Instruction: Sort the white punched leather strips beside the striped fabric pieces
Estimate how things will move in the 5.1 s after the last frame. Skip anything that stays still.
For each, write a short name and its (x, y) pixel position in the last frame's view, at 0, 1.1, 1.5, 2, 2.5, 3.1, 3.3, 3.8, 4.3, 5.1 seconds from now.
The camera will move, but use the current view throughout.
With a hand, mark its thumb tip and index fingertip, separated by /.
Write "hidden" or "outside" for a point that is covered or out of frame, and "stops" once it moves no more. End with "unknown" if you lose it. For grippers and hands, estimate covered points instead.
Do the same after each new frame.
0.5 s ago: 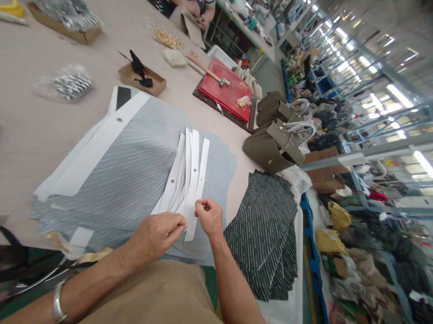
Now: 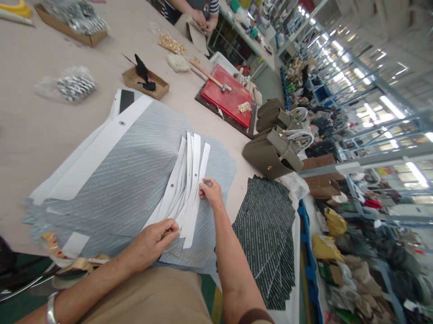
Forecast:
striped fabric panel with white strip: (210, 209) (245, 217) (261, 242) (261, 242) (261, 242) (261, 242) (261, 242) (261, 242) hidden hidden
striped fabric panel with white strip: hidden (208, 202) (208, 202) (208, 202) (208, 202) (208, 202) (207, 204) (228, 204) (260, 238) (260, 238)
long strip of adhesive tape: (88, 262) (91, 275) (109, 272) (94, 272) (89, 261) (87, 261) (83, 264) (83, 267) (116, 262) (104, 263)
left hand: (180, 230)/(174, 239) (186, 245)/(191, 230) (193, 241)/(185, 248) (183, 238)/(181, 243) (177, 232)/(176, 238) (175, 231)/(171, 239) (175, 232)/(171, 241) (177, 233)/(172, 240) (196, 252)/(182, 252) (186, 233)/(184, 238)
right hand: (199, 183)/(202, 181) (266, 220)/(269, 209) (275, 235)/(277, 227) (189, 241)/(181, 240) (198, 174)/(196, 175) (197, 170)/(204, 169) (185, 177)/(198, 167) (237, 192)/(232, 190) (253, 229)/(251, 220) (191, 234)/(187, 236)

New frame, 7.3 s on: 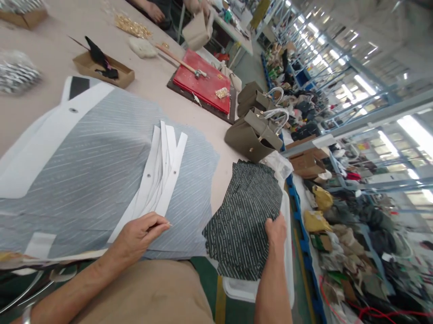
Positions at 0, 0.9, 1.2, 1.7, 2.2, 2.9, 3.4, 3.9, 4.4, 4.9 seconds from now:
striped fabric panel with white strip: (189, 196) (189, 196) (189, 196) (189, 196) (189, 195) (245, 220) stops
long strip of adhesive tape: (74, 257) (48, 260) (48, 256) (48, 255) (49, 258) (66, 258) (61, 266) (53, 260) (49, 261) (45, 260)
left hand: (169, 225)/(166, 230) (152, 215)/(153, 222) (154, 214)/(155, 222) (150, 215)/(152, 223) (155, 224)/(155, 232) (166, 233)/(156, 242) (165, 234)/(160, 233) (155, 223)/(153, 232) stops
right hand: (269, 216)/(277, 210) (167, 203)/(162, 205) (175, 171)/(175, 173) (173, 171)/(182, 169) (170, 177)/(178, 169) (258, 208)/(263, 202) (168, 232)/(164, 233) (175, 176)/(175, 178) (171, 167)/(172, 165) (167, 163)/(181, 155)

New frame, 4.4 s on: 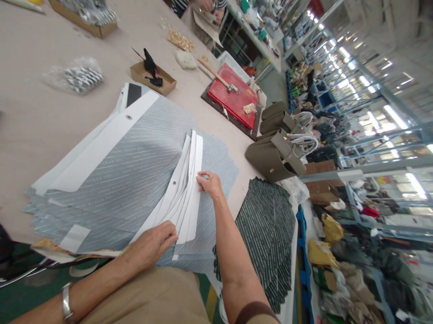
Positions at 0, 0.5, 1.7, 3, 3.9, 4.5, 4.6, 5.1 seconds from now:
striped fabric panel with white strip: (210, 205) (211, 204) (211, 217) (260, 243) stops
long strip of adhesive tape: (88, 257) (85, 255) (113, 269) (137, 257) (102, 253) (100, 255) (100, 256) (101, 265)
left hand: (177, 236)/(173, 243) (177, 236)/(172, 243) (200, 248)/(193, 257) (212, 260)/(190, 257) (184, 228)/(180, 236) (186, 246)/(181, 255) (187, 248)/(182, 256) (191, 250)/(184, 258)
right hand: (196, 177)/(197, 175) (194, 174)/(207, 167) (206, 189)/(208, 183) (220, 253)/(216, 243) (206, 189)/(204, 191) (195, 196)/(206, 187) (194, 198)/(206, 187) (202, 204)/(210, 187)

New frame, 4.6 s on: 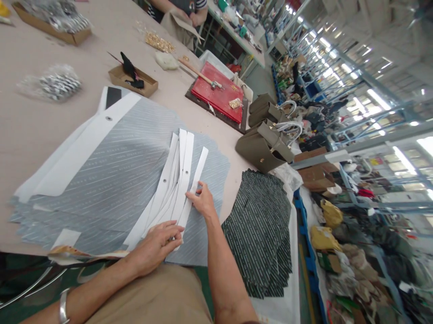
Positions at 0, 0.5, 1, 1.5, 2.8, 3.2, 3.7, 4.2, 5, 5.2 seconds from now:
striped fabric panel with white strip: (200, 209) (206, 206) (253, 223) (258, 229) (258, 229) (258, 229) (258, 229) (258, 229) hidden hidden
striped fabric panel with white strip: hidden hidden (202, 197) (202, 197) (202, 197) (201, 199) (204, 203) (206, 206) (259, 229) (259, 229)
long strip of adhesive tape: (91, 255) (92, 261) (106, 263) (102, 265) (83, 255) (87, 256) (90, 260) (102, 254) (125, 246) (122, 244)
left hand: (181, 240)/(176, 249) (184, 240)/(178, 250) (187, 242)/(175, 252) (187, 246)/(175, 250) (170, 220)/(168, 229) (174, 230)/(173, 237) (175, 233)/(173, 239) (192, 222)/(188, 231) (198, 232)/(187, 234) (196, 234)/(184, 236)
right hand: (187, 194)/(198, 182) (194, 198)/(201, 181) (281, 224)/(287, 215) (192, 245)/(186, 240) (185, 172)/(192, 169) (175, 187)/(190, 169) (192, 189)/(196, 176) (196, 190)/(196, 182) (270, 220)/(271, 214) (213, 230)/(209, 221)

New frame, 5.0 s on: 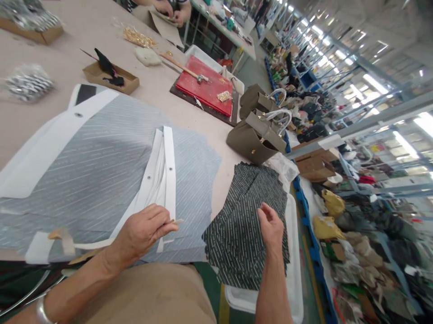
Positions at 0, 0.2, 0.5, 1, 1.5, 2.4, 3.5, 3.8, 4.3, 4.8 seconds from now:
striped fabric panel with white strip: (189, 193) (189, 193) (189, 193) (189, 193) (189, 193) (217, 187) (251, 223) stops
long strip of adhesive tape: (91, 245) (90, 243) (74, 249) (69, 247) (61, 250) (75, 253) (89, 249) (88, 246) (74, 253) (71, 252)
left hand: (177, 226)/(168, 230) (176, 229)/(165, 232) (167, 223)/(166, 218) (159, 210)/(160, 216) (157, 211)/(157, 218) (161, 218)/(159, 223) (181, 234)/(171, 238) (172, 219)/(169, 229) (159, 216)/(158, 223) (158, 216)/(156, 224)
right hand: (260, 211)/(262, 205) (193, 223)/(189, 214) (172, 222)/(167, 223) (173, 171)/(173, 174) (168, 170)/(177, 163) (218, 188)/(218, 188) (183, 232)/(178, 232) (178, 217)/(174, 221) (181, 181)/(181, 183) (179, 194)/(187, 179)

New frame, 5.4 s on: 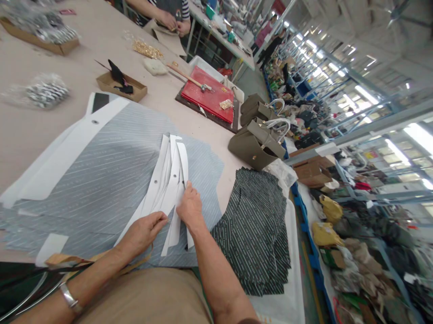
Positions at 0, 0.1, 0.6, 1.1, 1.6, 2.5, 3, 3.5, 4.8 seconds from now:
striped fabric panel with white strip: (202, 200) (203, 200) (203, 203) (246, 215) (252, 227) (252, 227) (252, 227) (252, 227) hidden
striped fabric panel with white strip: hidden hidden hidden (197, 202) (197, 202) (197, 202) (197, 202) (194, 203) (250, 224)
long strip of adhesive tape: (85, 261) (83, 262) (86, 265) (99, 263) (106, 256) (86, 257) (80, 255) (80, 256) (97, 251)
left hand: (168, 221)/(165, 227) (167, 221)/(165, 227) (169, 220)/(166, 225) (174, 224)/(168, 231) (190, 238)/(176, 241) (165, 219)/(164, 226) (162, 218)/(161, 226) (162, 223)/(161, 229) (178, 233)/(165, 237)
right hand: (184, 205)/(189, 183) (190, 204)/(191, 184) (183, 209)/(187, 188) (262, 212)/(263, 203) (204, 234)/(199, 226) (187, 181)/(186, 182) (181, 182)/(186, 180) (177, 200)/(184, 180) (179, 231)/(175, 232)

